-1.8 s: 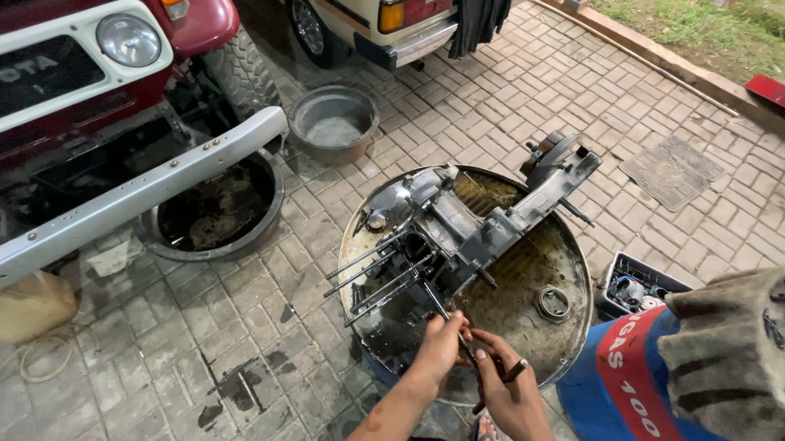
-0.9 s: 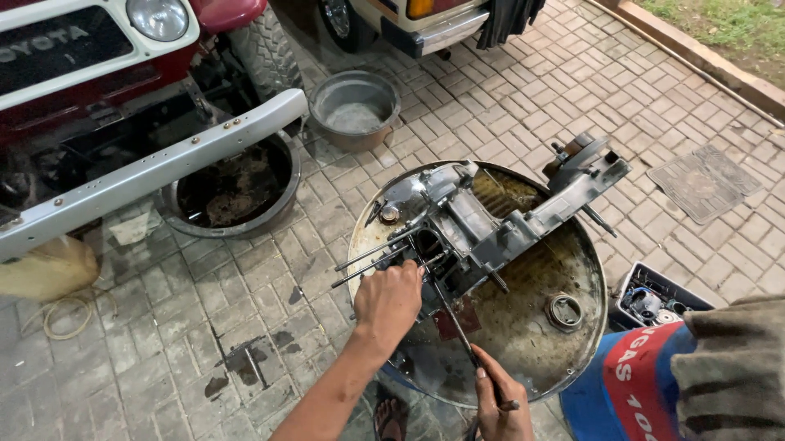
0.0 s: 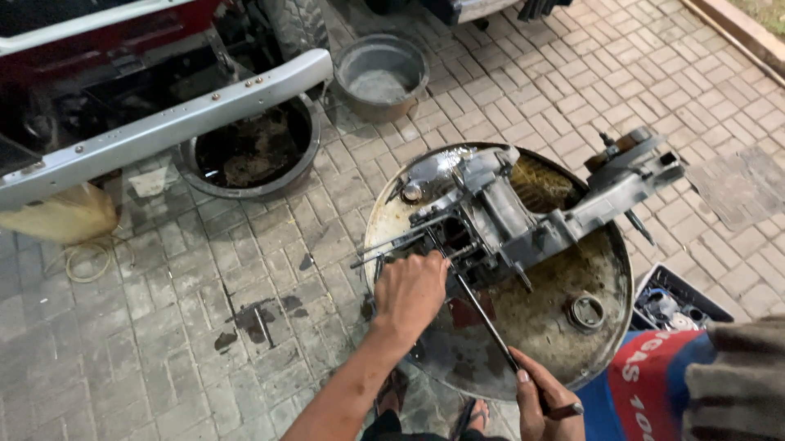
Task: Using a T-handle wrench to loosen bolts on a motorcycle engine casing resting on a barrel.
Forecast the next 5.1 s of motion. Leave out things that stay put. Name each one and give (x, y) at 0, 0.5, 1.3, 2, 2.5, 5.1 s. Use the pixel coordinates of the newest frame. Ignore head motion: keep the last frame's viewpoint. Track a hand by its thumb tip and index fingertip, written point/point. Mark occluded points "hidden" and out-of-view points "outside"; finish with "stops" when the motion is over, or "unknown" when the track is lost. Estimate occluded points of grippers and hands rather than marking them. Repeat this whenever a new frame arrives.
T-handle wrench: (489, 328) (523, 356) (490, 300) (508, 309) (509, 307) (503, 319)
left hand: (445, 263)/(432, 272) (420, 265)/(430, 243) (443, 253)/(428, 262) (440, 246)/(424, 259) (441, 243)/(426, 262) (448, 279)/(453, 266)
right hand: (521, 370)/(509, 355) outside/(580, 413) (510, 325)/(500, 308) (545, 340)/(531, 326) (546, 342)/(531, 332) (534, 354)/(532, 344)

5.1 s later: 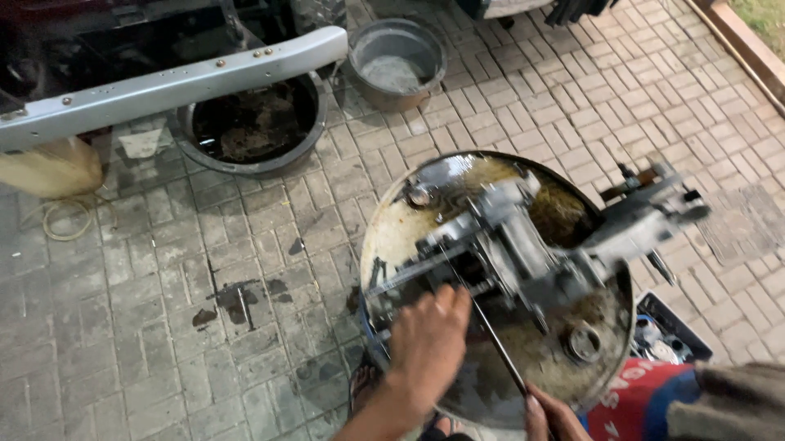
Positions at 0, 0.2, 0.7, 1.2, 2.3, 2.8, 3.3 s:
T-handle wrench: (500, 348) (520, 365) (564, 392) (536, 429) (477, 376) (472, 361) (465, 359)
left hand: (450, 304)/(456, 289) (453, 301)/(463, 292) (491, 350)/(479, 323) (522, 388)/(532, 409) (475, 349)/(483, 371) (465, 340)/(482, 367) (456, 332)/(472, 362)
right hand: (529, 390)/(527, 379) (556, 415)/(548, 398) (598, 431)/(582, 406) outside (507, 405)/(511, 381) (529, 378)/(536, 360) (501, 403)/(503, 375)

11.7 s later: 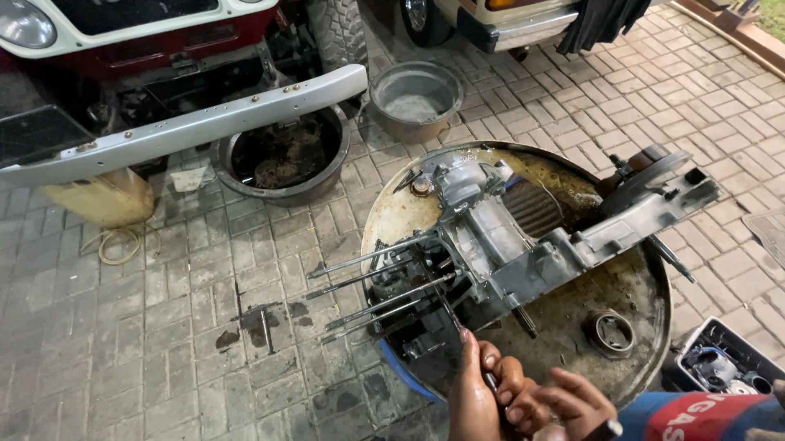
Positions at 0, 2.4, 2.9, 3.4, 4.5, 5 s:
T-handle wrench: (478, 364) (434, 323) (436, 334) (438, 342) (419, 348) (426, 337)
left hand: (463, 330)/(495, 366) (442, 325)/(458, 365) unknown

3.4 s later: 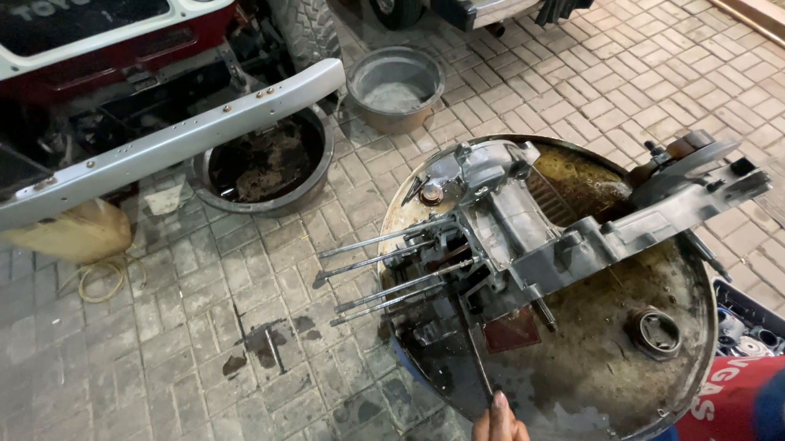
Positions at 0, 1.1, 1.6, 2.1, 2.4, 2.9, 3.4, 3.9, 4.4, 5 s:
T-handle wrench: (483, 374) (469, 389) (476, 377) (480, 376) (482, 379) (471, 366) (443, 370) (441, 398) (444, 370) (439, 365)
left hand: (507, 391)/(487, 382) (459, 337)/(468, 370) (465, 337)/(476, 373) (464, 326)/(473, 363) (463, 328)/(475, 357) (460, 325)/(470, 351) (436, 324)/(444, 354) (437, 327)/(441, 360) (440, 320)/(445, 354) (445, 307)/(446, 337)

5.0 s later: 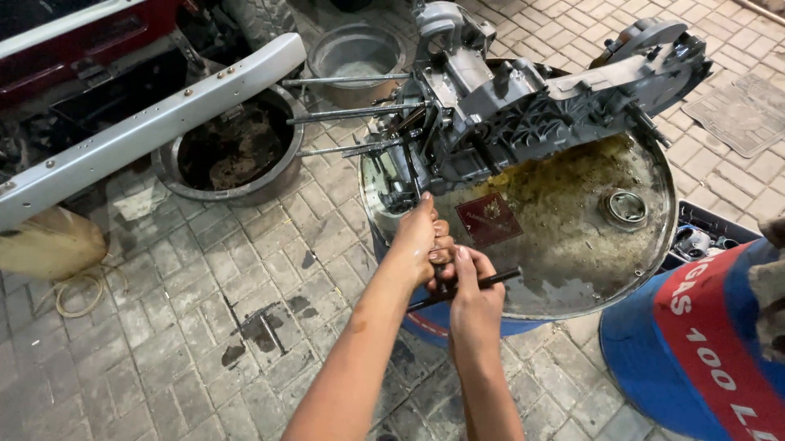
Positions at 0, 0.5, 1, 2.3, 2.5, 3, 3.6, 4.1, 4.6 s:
T-handle wrench: (429, 239) (431, 239) (442, 245) (472, 267) (465, 270) (468, 259) (455, 257) (465, 282) (467, 261)
grey motorcycle engine casing: (515, 108) (504, 105) (513, 112) (534, 120) (534, 120) (534, 120) (524, 111) (515, 106) (515, 97)
left hand: (428, 194)/(433, 218) (388, 148)/(352, 130) (366, 178)/(360, 167) (434, 242)/(427, 238) (458, 228)/(466, 243) (438, 207)/(459, 222) (421, 205)/(441, 221) (433, 226)/(429, 243) (370, 158)/(359, 154)
right hand: (462, 250)/(446, 250) (449, 286)/(439, 253) (465, 290)/(451, 256) (499, 314)/(481, 279) (489, 314)/(471, 278) (504, 271)/(504, 252) (472, 284)/(525, 243) (497, 334)/(475, 309) (512, 332)/(497, 307)

